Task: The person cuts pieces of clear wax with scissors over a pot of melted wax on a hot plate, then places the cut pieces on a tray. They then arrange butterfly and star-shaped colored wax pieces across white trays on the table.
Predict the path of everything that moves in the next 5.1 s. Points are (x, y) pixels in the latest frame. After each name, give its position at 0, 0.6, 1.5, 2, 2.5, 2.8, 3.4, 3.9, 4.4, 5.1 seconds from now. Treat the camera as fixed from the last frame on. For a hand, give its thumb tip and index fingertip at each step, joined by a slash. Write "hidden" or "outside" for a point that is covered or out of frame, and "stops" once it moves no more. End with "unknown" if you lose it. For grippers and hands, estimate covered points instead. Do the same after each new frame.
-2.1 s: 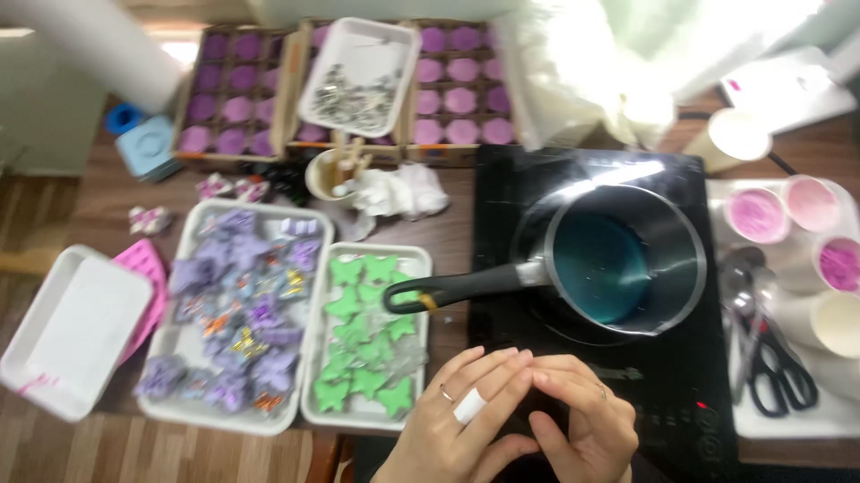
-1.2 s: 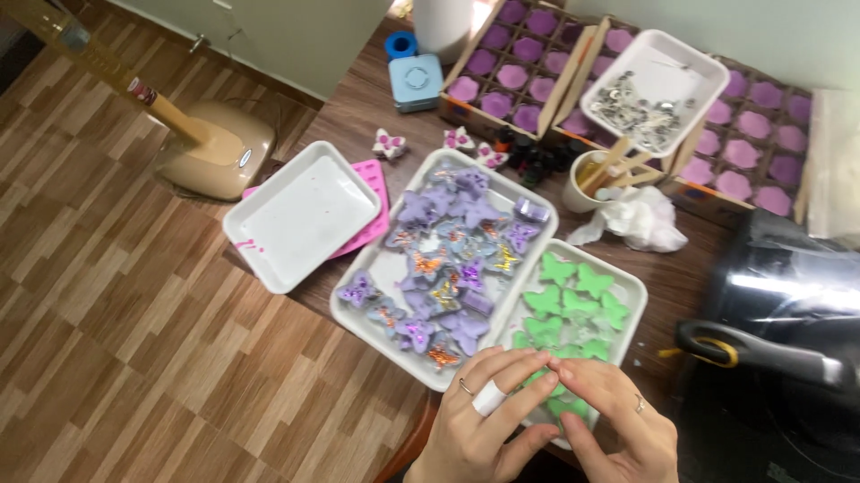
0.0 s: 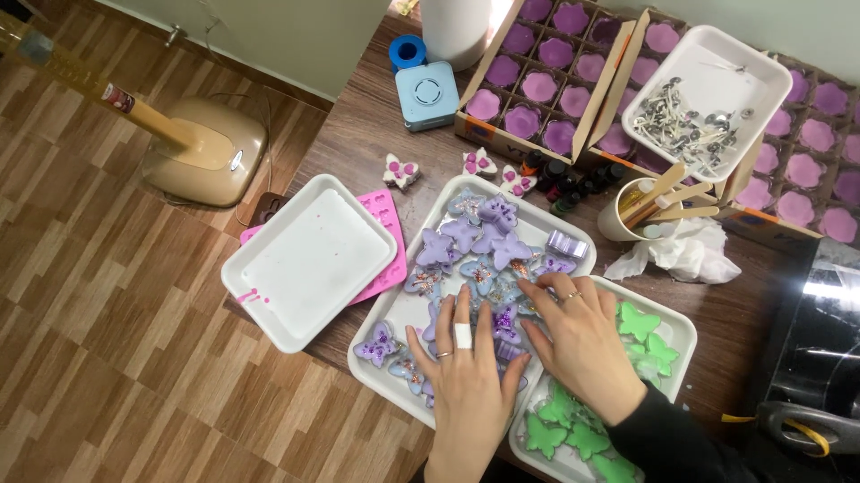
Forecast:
light blue butterfly wax in clear plastic mold: (507, 287) (507, 287) (528, 307) (611, 467) outside outside outside outside outside outside
left hand: (527, 357)/(484, 308) (525, 350)/(486, 306) (518, 364)/(472, 316) outside/(582, 438) outside outside outside outside outside outside
right hand: (527, 326)/(522, 280) (517, 321)/(516, 276) (519, 334)/(533, 284) outside/(649, 449) outside outside outside outside outside outside

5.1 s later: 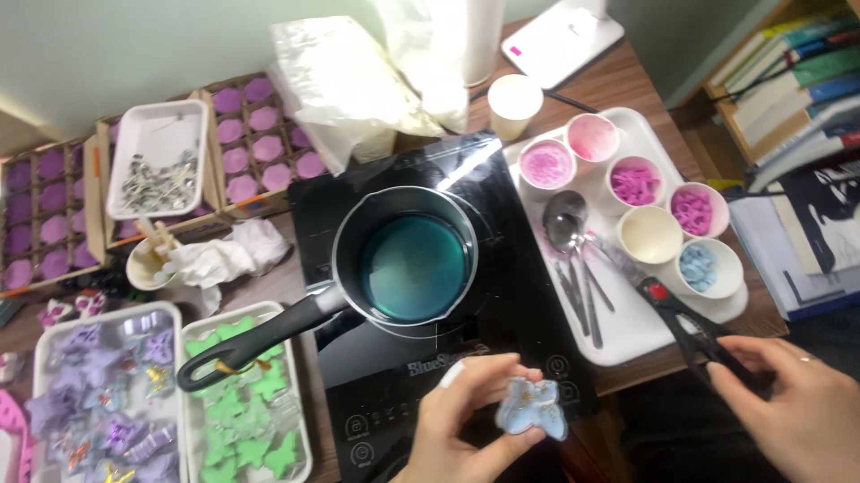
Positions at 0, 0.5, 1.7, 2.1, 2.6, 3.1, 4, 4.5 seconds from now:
light blue butterfly wax in clear plastic mold: (532, 407) (324, 339) (331, 292) (340, 290) (344, 285) (350, 279) (350, 280) (342, 292)
black-handled scissors with red pivot: (665, 303) (556, 228) (529, 314) (537, 311) (526, 296) (520, 289) (517, 293) (526, 297)
left hand: (537, 433)/(519, 357) (335, 361)/(308, 315) (340, 314)/(328, 269) (348, 308)/(338, 267) (350, 301)/(348, 262) (356, 298)/(354, 260) (354, 296)/(353, 259) (355, 317)/(349, 264)
right hand: (715, 370)/(730, 345) (550, 306)/(538, 265) (556, 349)/(565, 312) (576, 348)/(580, 311) (557, 331)/(568, 301) (536, 310)/(560, 298) (543, 315)/(553, 299) (547, 321)/(563, 304)

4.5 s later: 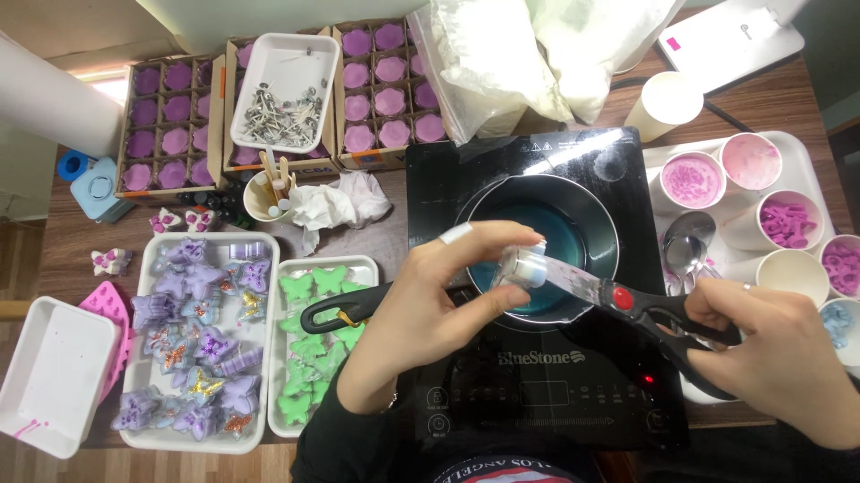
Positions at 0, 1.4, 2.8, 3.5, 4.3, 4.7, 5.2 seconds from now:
light blue butterfly wax in clear plastic mold: (521, 266) (539, 247) (523, 247) (521, 255) (522, 244) (527, 254) (531, 260)
black-handled scissors with red pivot: (634, 303) (643, 289) (698, 287) (654, 298) (662, 289) stops
left hand: (529, 295)/(537, 238) (547, 260)/(546, 231) (529, 261)/(516, 222) (553, 294)/(535, 222) (538, 285)/(533, 220) (542, 287)/(548, 223) (540, 291)/(552, 229)
right hand: (676, 337)/(702, 323) (676, 335)/(724, 328) (770, 354)/(784, 317) (705, 344)/(753, 326) (701, 332)/(757, 319) (708, 333)/(749, 315) (715, 326)/(758, 306)

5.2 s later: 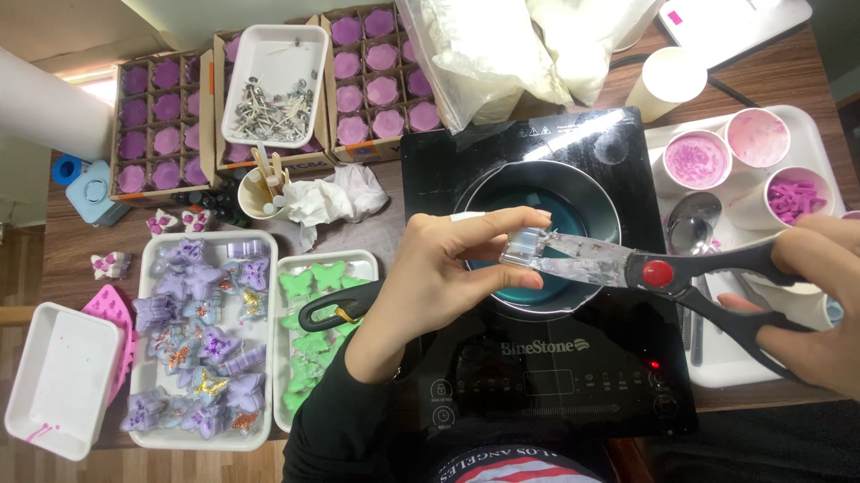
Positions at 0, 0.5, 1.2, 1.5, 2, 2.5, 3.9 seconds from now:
light blue butterfly wax in clear plastic mold: (524, 247) (522, 262) (520, 251) (521, 243) (519, 238) (516, 235) (502, 235)
black-handled scissors with red pivot: (668, 275) (660, 274) (650, 283) (643, 283) (637, 283) (635, 280) (678, 272)
left hand: (534, 279)/(545, 214) (532, 296)/(546, 237) (533, 283)/(543, 220) (537, 274)/(542, 211) (533, 272)/(537, 207) (529, 270)/(531, 205) (518, 276)/(504, 214)
right hand: (719, 309)/(764, 287) (714, 303)/(753, 266) (712, 329)/(735, 293) (684, 323)/(724, 294) (684, 323)/(717, 297) (664, 308)/(716, 300) (696, 315)/(726, 285)

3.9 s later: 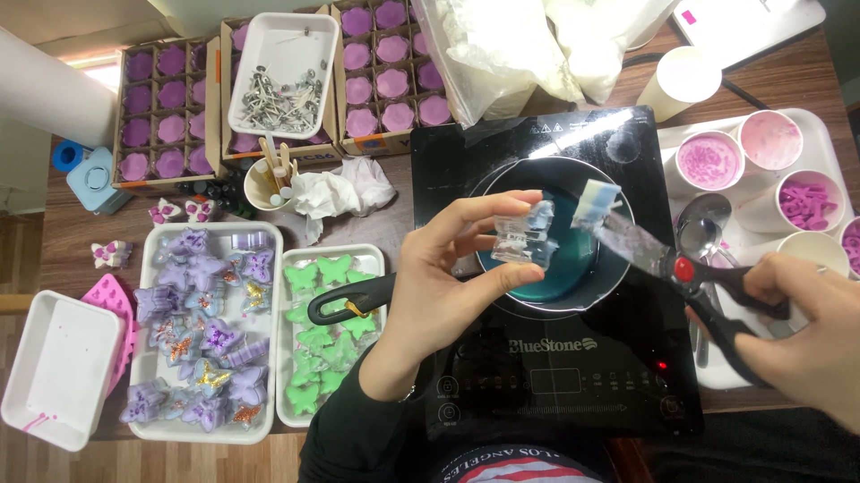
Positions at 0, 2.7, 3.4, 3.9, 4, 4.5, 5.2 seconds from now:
light blue butterfly wax in clear plastic mold: (523, 233) (530, 237) (542, 248) (544, 230) (537, 230) (512, 238) (526, 239)
black-handled scissors with red pivot: (692, 275) (683, 297) (654, 303) (653, 279) (658, 279) (671, 276) (637, 293)
left hand: (538, 275)/(526, 212) (542, 275)/(533, 214) (541, 281)/(548, 223) (545, 257)/(543, 199) (542, 252)/(541, 195) (518, 269)/(499, 226) (520, 264)/(524, 239)
right hand: (710, 318)/(742, 289) (750, 371)/(788, 346) (694, 362)/(734, 356) (685, 335)/(728, 332) (700, 339)/(743, 336) (704, 342)/(741, 332) (683, 340)/(725, 325)

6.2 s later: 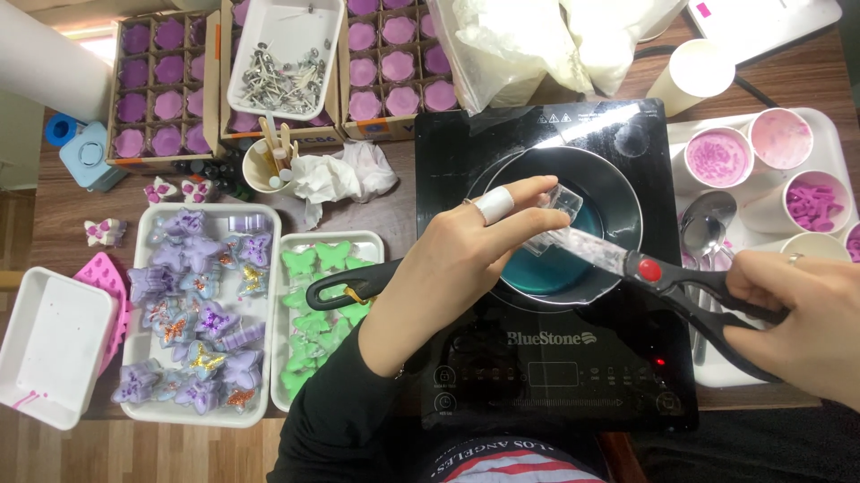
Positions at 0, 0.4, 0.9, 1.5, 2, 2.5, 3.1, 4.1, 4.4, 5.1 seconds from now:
black-handled scissors with red pivot: (660, 275) (661, 267) (651, 266) (659, 264) (668, 255) (669, 254) (676, 265) (674, 267) (658, 281) (661, 275)
left hand: (525, 237)/(561, 217) (522, 232)/(572, 213) (533, 241)/(586, 216) (527, 250)/(554, 214) (528, 237)/(571, 207) (529, 227)/(572, 199) (544, 247)/(554, 195) (532, 251)/(536, 215) (526, 247)/(542, 219) (523, 236)/(551, 222)
right hand: (722, 321)/(739, 300) (717, 313)/(741, 289) (682, 299)/(734, 287) (703, 301)/(747, 291) (701, 323)/(749, 321) (703, 321)/(754, 327) (716, 335)/(766, 327) (712, 337)/(754, 323) (701, 346)/(738, 340) (716, 344)/(748, 335)

